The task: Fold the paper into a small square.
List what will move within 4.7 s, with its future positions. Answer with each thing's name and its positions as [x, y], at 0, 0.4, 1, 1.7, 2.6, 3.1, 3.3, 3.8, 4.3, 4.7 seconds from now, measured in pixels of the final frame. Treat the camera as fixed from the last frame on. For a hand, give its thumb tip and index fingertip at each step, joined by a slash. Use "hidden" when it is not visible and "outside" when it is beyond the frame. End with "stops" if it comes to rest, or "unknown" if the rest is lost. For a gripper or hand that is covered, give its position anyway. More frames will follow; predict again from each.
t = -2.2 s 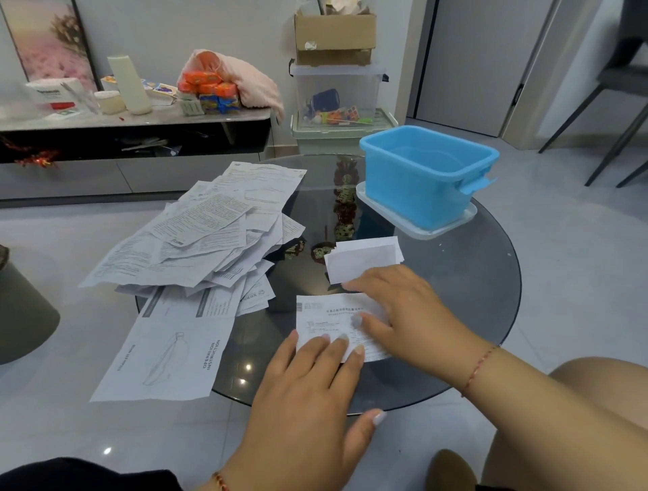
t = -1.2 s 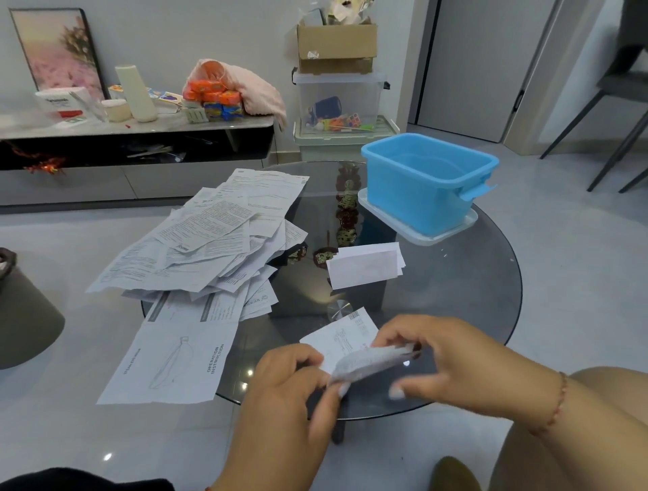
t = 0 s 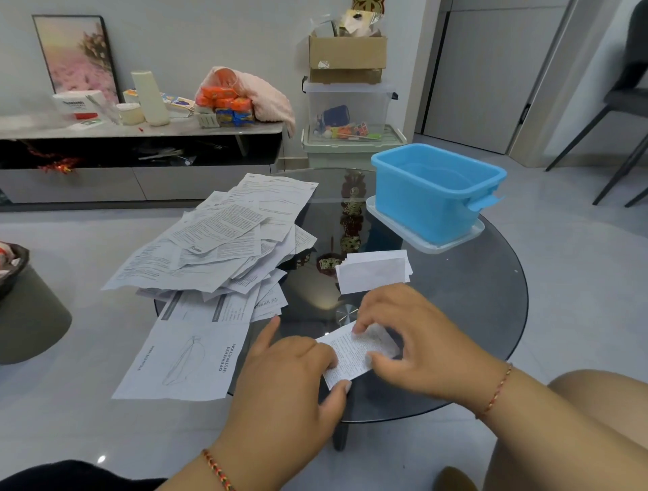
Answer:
white printed leaflet: [354, 351] [347, 350] [346, 344] [377, 278] [373, 266] stops
small printed paper slip: [218, 229] [218, 229] [218, 229] [218, 229] [218, 229] [234, 218] [256, 190] [415, 252] [383, 347] [373, 354]
left hand: [348, 385]/[334, 380] [343, 384]/[330, 381] [325, 338]/[327, 349] [342, 260]/[345, 267] [271, 230]/[264, 227] [226, 232]/[219, 247] [238, 204]/[237, 220] [355, 300]/[362, 285] [364, 368]/[343, 388] [352, 373]/[332, 347]
right hand: [363, 355]/[354, 334] [367, 360]/[370, 368] [346, 342]/[338, 348] [392, 273]/[402, 251] [399, 259]/[404, 264] [384, 268]/[388, 271] [386, 267]/[389, 268] [394, 281]/[395, 259] [382, 351]/[378, 342] [375, 354]/[390, 314]

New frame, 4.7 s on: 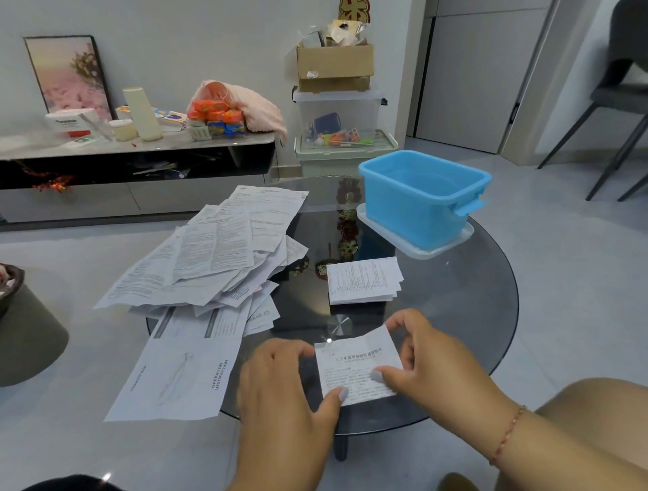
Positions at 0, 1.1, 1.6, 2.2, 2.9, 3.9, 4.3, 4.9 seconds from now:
small printed paper slip: [358, 368] [356, 377] [343, 374] [344, 389] [352, 329] [366, 279] [365, 289] [365, 289]
printed leaflet with round blue logo: [213, 247] [213, 247] [213, 247] [213, 247] [213, 247] [213, 247] [232, 233] [244, 239]
left hand: [343, 385]/[322, 360] [343, 400]/[334, 406] [336, 405]/[321, 410] [345, 443]/[342, 423] [330, 295]/[329, 310] [338, 254]/[334, 260] [249, 241]/[228, 225] [215, 262]/[228, 257]
right hand: [366, 365]/[380, 323] [372, 385]/[376, 374] [350, 358]/[374, 361] [367, 397]/[350, 391] [381, 309]/[375, 318] [394, 288]/[391, 286] [390, 296]/[386, 296] [375, 294]/[371, 285]

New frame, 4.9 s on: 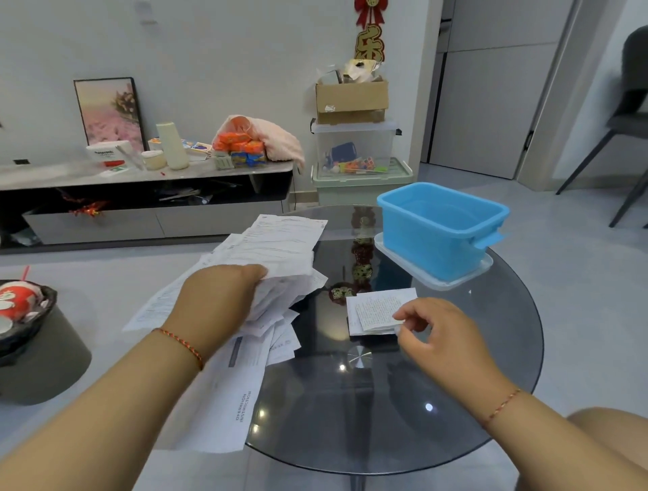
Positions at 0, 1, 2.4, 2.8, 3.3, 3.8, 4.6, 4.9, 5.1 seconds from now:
printed leaflet with round blue logo: [268, 268] [384, 389] [370, 424] [369, 407] [367, 409] [367, 435] [365, 401] [381, 389] [382, 377]
left hand: [240, 291]/[253, 286] [351, 414]/[337, 401] [345, 460]/[349, 453] [352, 455]/[335, 464] [347, 440]/[350, 411] [365, 474]/[358, 443] [332, 371]/[339, 387] [358, 376]/[353, 380] [360, 375]/[357, 386]
right hand: [396, 327]/[392, 318] [412, 402]/[403, 375] [406, 488]/[377, 434] [379, 407]/[388, 404] [378, 408]/[385, 352] [378, 489]/[365, 437] [420, 346]/[417, 349] [398, 359]/[408, 362] [394, 354]/[406, 333]

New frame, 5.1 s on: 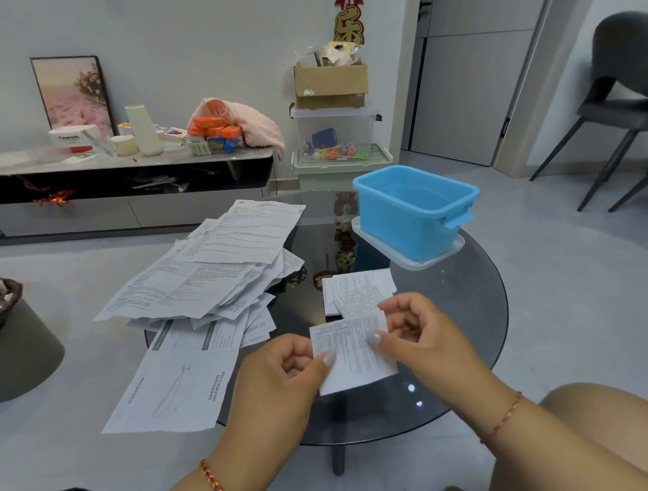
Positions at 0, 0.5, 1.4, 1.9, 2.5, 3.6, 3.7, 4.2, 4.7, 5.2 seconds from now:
printed leaflet with round blue logo: [353, 352] [357, 306] [358, 295] stops
large HYLO instruction sheet: [245, 233] [245, 233] [245, 233] [245, 233] [246, 230] [258, 204] [253, 203] [282, 234] [351, 356] [380, 388]
left hand: [332, 351]/[328, 361] [334, 305]/[329, 315] [339, 291]/[315, 277] [274, 290]/[257, 276] [249, 252]/[231, 234] [219, 206]/[225, 215] [206, 204]/[214, 214] [213, 302]/[241, 264] [316, 443]/[282, 406] [310, 412]/[318, 390]
right hand: [365, 330]/[378, 310] [374, 299]/[387, 273] [376, 284]/[386, 267] [380, 272]/[386, 262] [369, 284]/[374, 275] [371, 277]/[374, 267] [371, 278]/[374, 268] [344, 303]/[375, 227] [402, 352]/[404, 336] [434, 394]/[433, 363]

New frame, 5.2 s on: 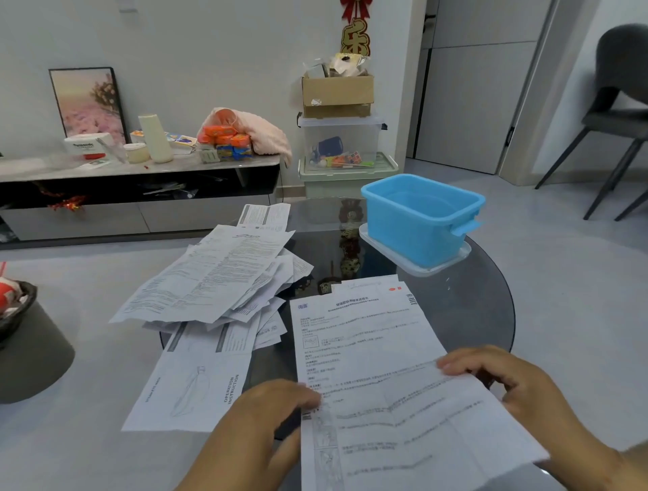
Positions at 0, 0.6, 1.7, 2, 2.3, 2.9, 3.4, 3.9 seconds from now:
large HYLO instruction sheet: [390, 390] [372, 324] [369, 344] [368, 345] [355, 333] [395, 416] [380, 382] [375, 385]
left hand: [321, 413]/[329, 391] [321, 384]/[318, 388] [399, 446]/[373, 384] [395, 422]/[374, 390] [351, 389]/[376, 373] [345, 423]/[359, 417] [341, 420]/[321, 440] [356, 425]/[349, 394]
right hand: [442, 396]/[442, 366] [432, 348]/[429, 348] [409, 414]/[405, 367] [431, 407]/[406, 389] [406, 361]/[389, 346] [447, 396]/[428, 402] [412, 386]/[427, 361] [405, 382]/[392, 368]

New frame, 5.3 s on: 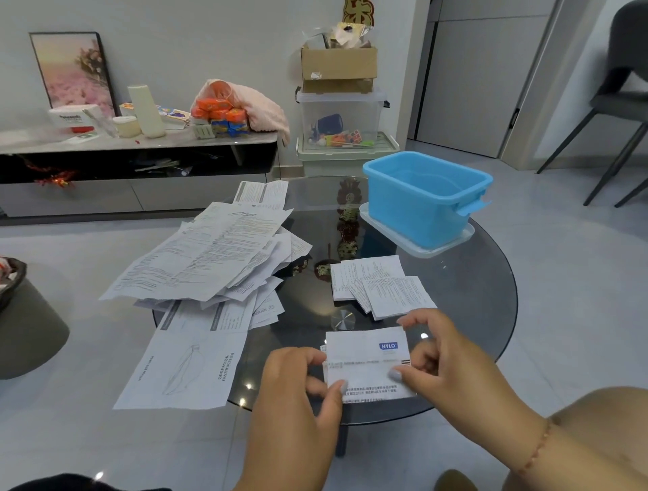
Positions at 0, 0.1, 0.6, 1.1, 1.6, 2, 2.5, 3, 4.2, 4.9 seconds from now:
large HYLO instruction sheet: [369, 364] [369, 366] [360, 371] [355, 392] [363, 396] [358, 399] [353, 406] [358, 409] [333, 363] [358, 354]
left hand: [343, 381]/[336, 366] [345, 386]/[340, 365] [327, 401]/[344, 382] [324, 448]/[344, 400] [343, 411]/[338, 411] [336, 361]/[329, 358] [329, 359]/[323, 356] [322, 356]/[322, 377] [302, 292]/[306, 326] [324, 348]/[355, 357]
right hand: [388, 367]/[398, 331] [386, 367]/[387, 334] [380, 364]/[371, 357] [370, 451]/[359, 381] [344, 342]/[346, 333] [340, 338]/[347, 345] [334, 358]/[340, 353] [336, 354]/[343, 352] [345, 300]/[344, 322] [363, 313]/[375, 289]

